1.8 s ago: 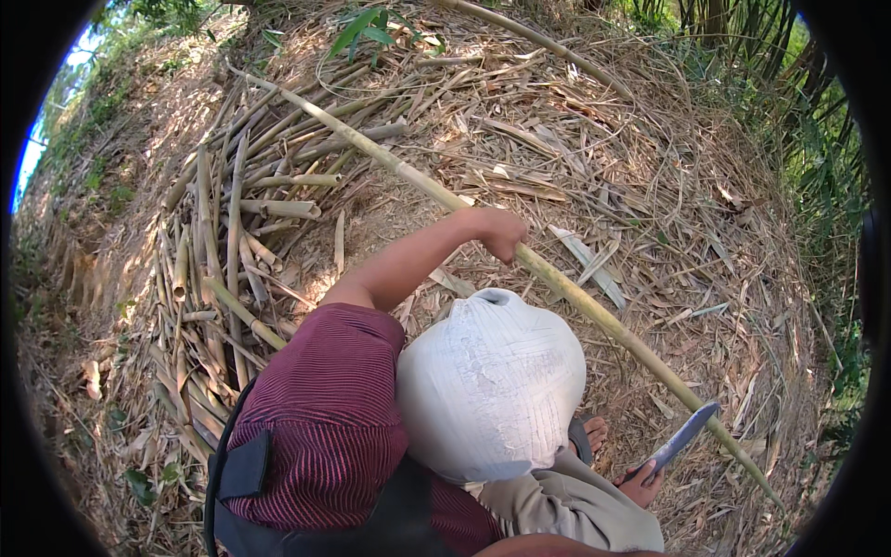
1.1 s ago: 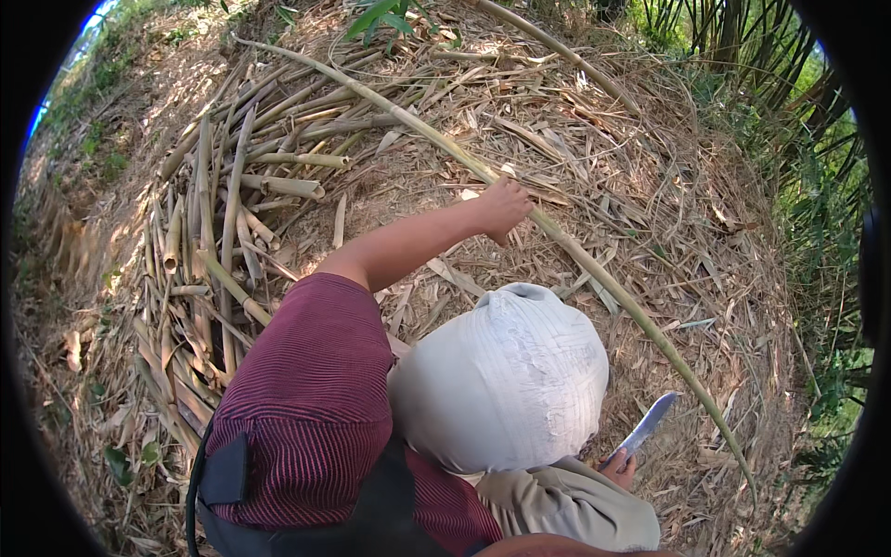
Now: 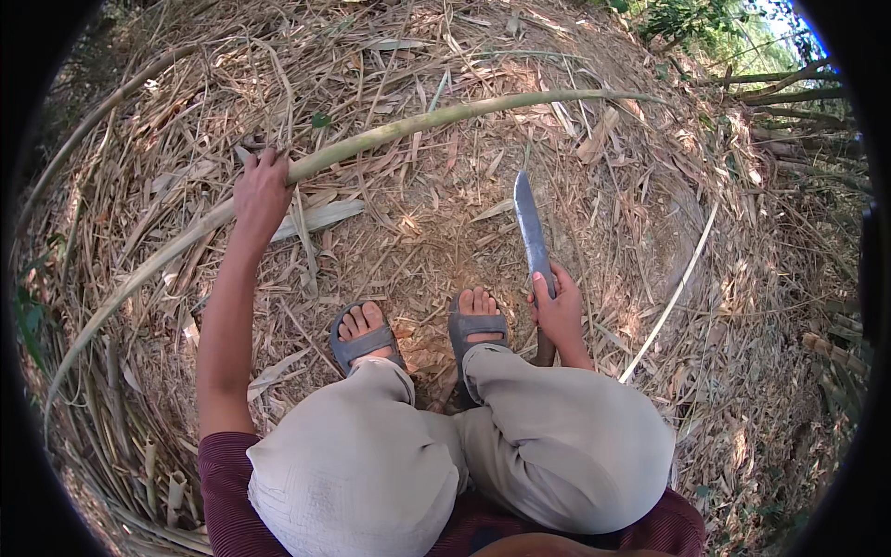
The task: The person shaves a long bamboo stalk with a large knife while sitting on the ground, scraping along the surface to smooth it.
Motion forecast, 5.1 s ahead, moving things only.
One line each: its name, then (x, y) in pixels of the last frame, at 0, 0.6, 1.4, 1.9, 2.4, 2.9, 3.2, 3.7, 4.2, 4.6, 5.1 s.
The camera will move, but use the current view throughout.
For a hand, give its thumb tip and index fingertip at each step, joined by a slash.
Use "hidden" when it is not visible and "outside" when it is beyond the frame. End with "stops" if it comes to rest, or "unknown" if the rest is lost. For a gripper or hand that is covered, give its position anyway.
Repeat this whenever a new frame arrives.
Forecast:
long green bamboo stalk: (327, 156) (326, 260) (338, 106) (370, 183) (371, 156) (374, 185) (378, 196) (382, 202) (377, 198) (379, 203) (383, 204)
large knife with wooden handle: (537, 259) (510, 224) (610, 162) (573, 185) (573, 178) (581, 178) (573, 187) (515, 206) (490, 222) (426, 270) (534, 211)
left hand: (290, 181)/(284, 170) (260, 309)/(247, 289) (181, 233)/(167, 240) (240, 251)/(238, 242) (270, 251)/(252, 251) (262, 261)/(258, 240) (266, 270)/(263, 249) (265, 275)/(262, 259) (269, 274)/(265, 257) (275, 273)/(270, 258) (284, 272)/(279, 260)
right hand: (537, 277)/(541, 265) (513, 236)/(511, 218) (603, 182)/(603, 150) (570, 205)/(564, 200) (573, 193)/(566, 186) (565, 187)/(556, 182) (555, 199)/(549, 185) (525, 227)/(520, 210) (509, 239)/(506, 216) (469, 269)/(460, 247) (518, 240)/(520, 220)

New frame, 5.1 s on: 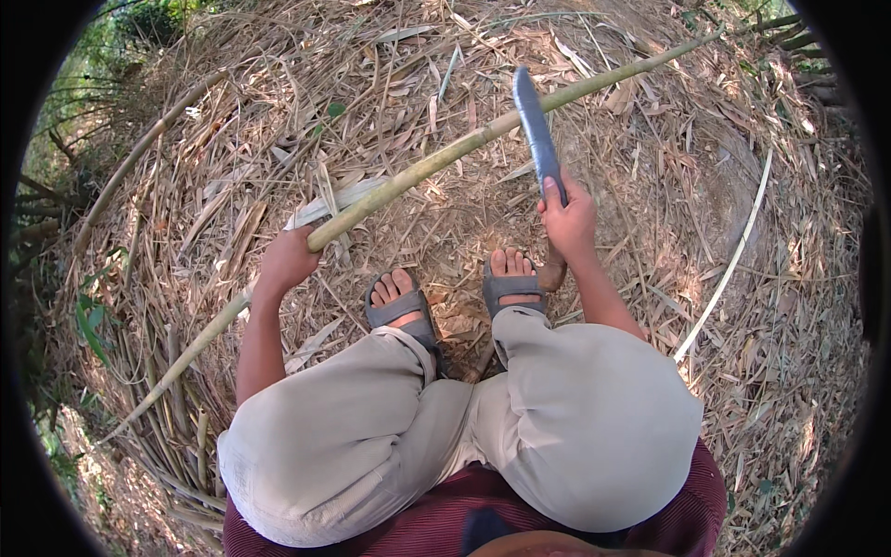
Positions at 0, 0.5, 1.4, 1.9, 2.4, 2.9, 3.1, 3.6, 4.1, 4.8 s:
long green bamboo stalk: (404, 180) (393, 187) (389, 186) (410, 196) (401, 205) (404, 197) (403, 202) (401, 195) (408, 186) (403, 182)
large knife with wooden handle: (546, 160) (496, 184) (483, 204) (537, 184) (490, 217) (512, 206) (524, 197) (493, 209) (515, 178) (506, 191)
left hand: (317, 253)/(313, 243) (296, 255)/(288, 247) (294, 252)/(289, 243) (335, 260)/(329, 255) (336, 260)/(334, 249) (330, 253)/(327, 243) (332, 257)/(327, 246) (327, 255)/(324, 245) (331, 246)/(319, 235) (306, 271)/(301, 264)
right hand: (533, 192)/(535, 172) (529, 195)/(526, 169) (522, 209)/(512, 178) (536, 207)/(537, 194) (516, 223)/(515, 204) (530, 227)/(532, 207) (525, 218)/(524, 202) (514, 225)/(512, 202) (521, 202)/(523, 181) (525, 218)/(527, 194)

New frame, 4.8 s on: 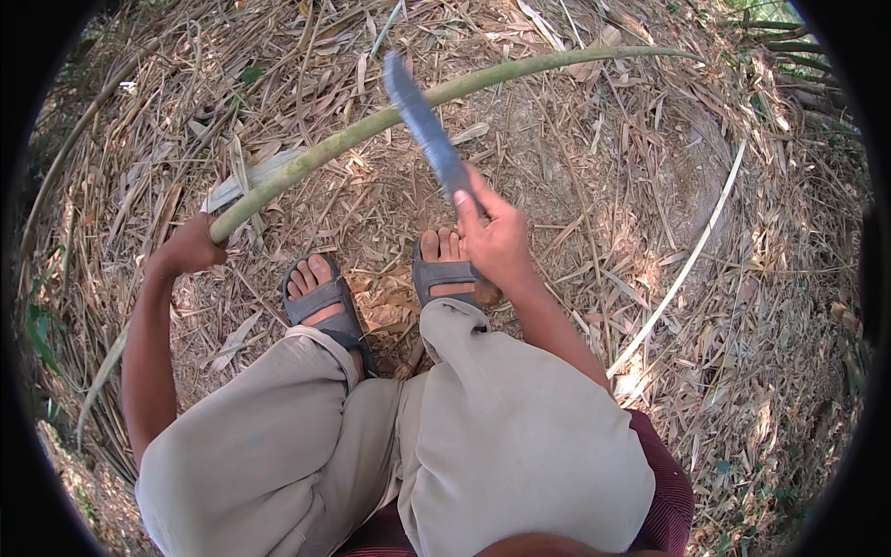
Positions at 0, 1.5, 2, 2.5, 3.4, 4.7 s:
long green bamboo stalk: (327, 149) (319, 149) (321, 180) (330, 176) stops
large knife with wooden handle: (444, 162) (468, 137) (454, 166) (481, 168) (466, 169) (455, 176)
left hand: (220, 258)/(215, 250) (235, 216)/(225, 211) (222, 257)/(221, 249) (241, 251)/(236, 241) (239, 245)/(241, 233) (237, 248)/(232, 241)
right hand: (465, 194)/(470, 165) (464, 175)/(475, 144) (466, 204)/(479, 163) (464, 213)/(473, 180) (458, 209)/(466, 175) (467, 219)/(475, 185)

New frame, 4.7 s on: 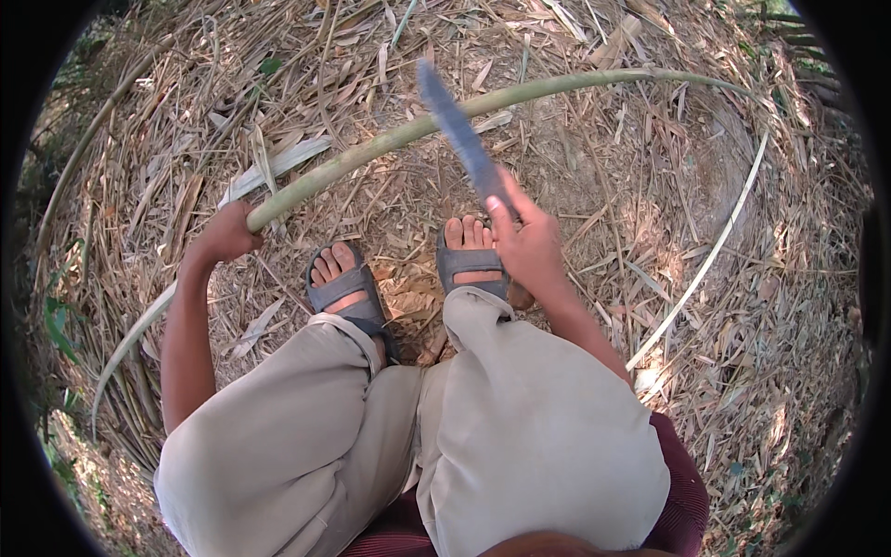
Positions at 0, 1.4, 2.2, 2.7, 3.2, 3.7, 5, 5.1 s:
long green bamboo stalk: (348, 160) (350, 156) (347, 99) (339, 100) (330, 106) (346, 133) (365, 148) (362, 143)
large knife with wooden handle: (477, 164) (504, 172) (521, 143) (494, 123) (482, 107) (539, 123) (539, 147) (536, 150)
left hand: (258, 237)/(252, 230) (288, 199)/(281, 185) (245, 207)/(237, 199) (240, 207)/(229, 201) (234, 221)/(223, 210) (231, 267)/(215, 253) (260, 243)/(249, 239) (260, 242)/(249, 238)
right hand: (489, 207)/(497, 173) (497, 211)/(511, 174) (523, 205)/(542, 168) (487, 181)/(494, 193) (479, 168)/(484, 179) (525, 196)/(524, 215) stops

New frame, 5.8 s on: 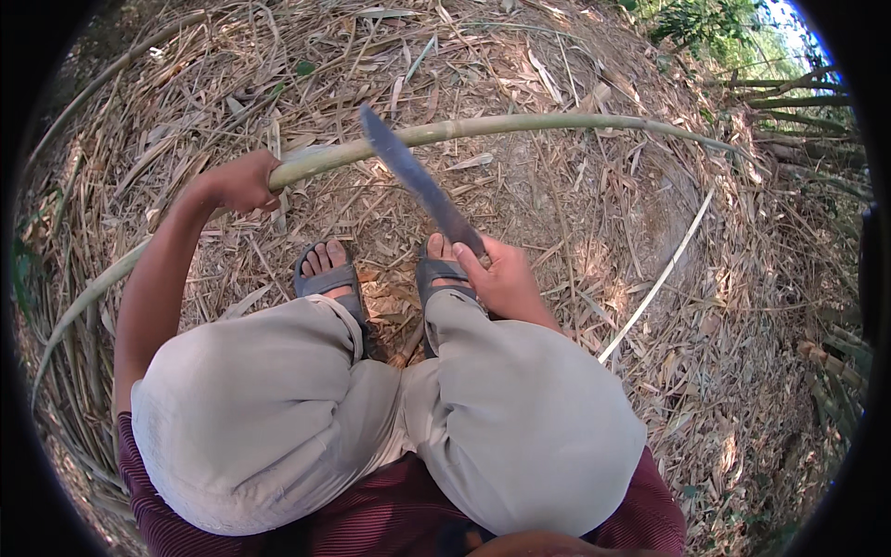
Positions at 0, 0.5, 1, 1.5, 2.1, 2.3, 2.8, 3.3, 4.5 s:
long green bamboo stalk: (365, 148) (347, 171) (317, 181) (342, 140) (358, 123) (353, 126) (341, 123) (351, 112) (222, 212)
large knife with wooden handle: (436, 205) (516, 205) (504, 195) (526, 163) (541, 140) (466, 152) (423, 175) (429, 173) (520, 167)
left hand: (271, 206)/(265, 198) (244, 223)/(245, 211) (280, 216)/(273, 181) (264, 187)/(246, 185) (271, 223)/(248, 193) (272, 220)/(246, 195) (272, 206)/(251, 186) (283, 193)/(259, 181) (182, 252)/(172, 249)
right hand: (460, 243)/(459, 250) (516, 233)/(508, 249) (503, 220)/(495, 236) (527, 204)/(512, 220) (529, 173)/(503, 193) (491, 195)/(483, 219) (444, 215)/(445, 244) (452, 213)/(453, 232) (518, 181)/(509, 196)

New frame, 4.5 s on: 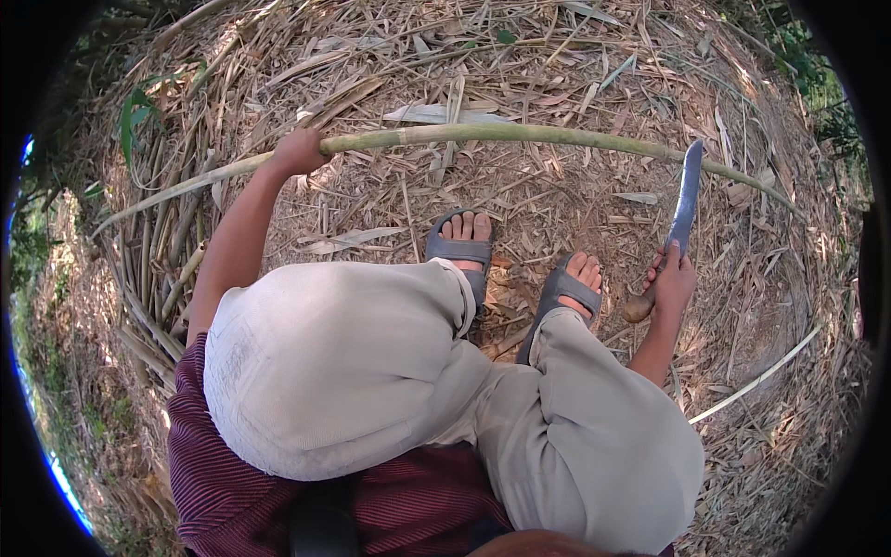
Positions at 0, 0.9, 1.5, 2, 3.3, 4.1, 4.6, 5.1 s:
long green bamboo stalk: (383, 138) (432, 146) (434, 136) (478, 112) (501, 168) (503, 146) (503, 151) (507, 159)
large knife with wooden handle: (681, 227) (537, 181) (488, 205) (645, 202) (651, 223) (661, 193) (638, 177) (588, 189)
left hand: (328, 158)/(318, 151) (388, 154)/(382, 151) (382, 147)/(375, 144) (531, 158)/(530, 103) (466, 175)/(457, 163) (462, 158)/(449, 147) (462, 162)/(453, 153) (466, 170)/(461, 162)
right hand: (674, 240)/(660, 250) (531, 204)/(527, 225) (505, 232)/(510, 248) (634, 223)/(623, 236) (622, 262)/(637, 266) (639, 240)/(651, 242) (627, 245)/(645, 244) (601, 250)/(623, 248)

